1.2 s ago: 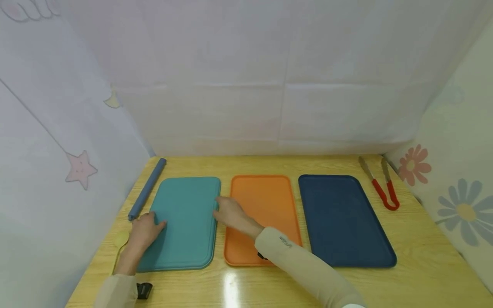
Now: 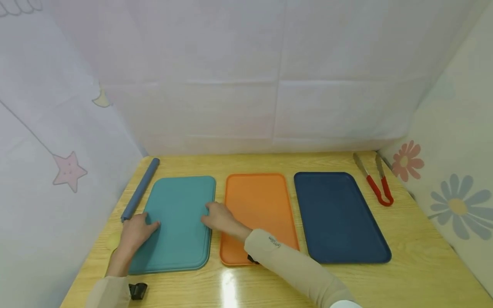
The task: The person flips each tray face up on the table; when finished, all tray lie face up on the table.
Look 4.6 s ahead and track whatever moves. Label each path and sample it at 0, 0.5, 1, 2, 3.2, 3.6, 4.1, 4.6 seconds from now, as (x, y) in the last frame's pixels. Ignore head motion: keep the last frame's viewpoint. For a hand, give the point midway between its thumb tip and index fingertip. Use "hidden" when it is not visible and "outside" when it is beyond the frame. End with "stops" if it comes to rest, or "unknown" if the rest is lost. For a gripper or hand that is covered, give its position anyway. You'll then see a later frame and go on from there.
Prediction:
teal plastic tray: (176, 222) (176, 220) (177, 220) (176, 222) (174, 220) (173, 220) (171, 217) (169, 214)
left hand: (145, 218) (145, 218) (145, 218) (145, 229) (176, 263) (181, 259) (179, 251) (172, 244)
right hand: (199, 211) (201, 207) (204, 206) (204, 200) (200, 196) (199, 196) (194, 191) (193, 184)

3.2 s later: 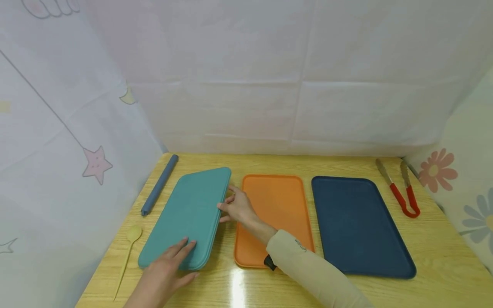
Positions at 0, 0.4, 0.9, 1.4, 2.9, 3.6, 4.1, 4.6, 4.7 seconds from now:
teal plastic tray: (190, 217) (189, 217) (189, 214) (187, 211) (181, 209) (182, 209) (183, 215) (184, 217) (185, 218)
left hand: (192, 260) (197, 256) (195, 248) (189, 241) (136, 218) (127, 216) (131, 205) (142, 204) (143, 205)
right hand: (217, 195) (215, 194) (211, 189) (210, 183) (203, 211) (216, 210) (218, 212) (221, 209) (221, 209)

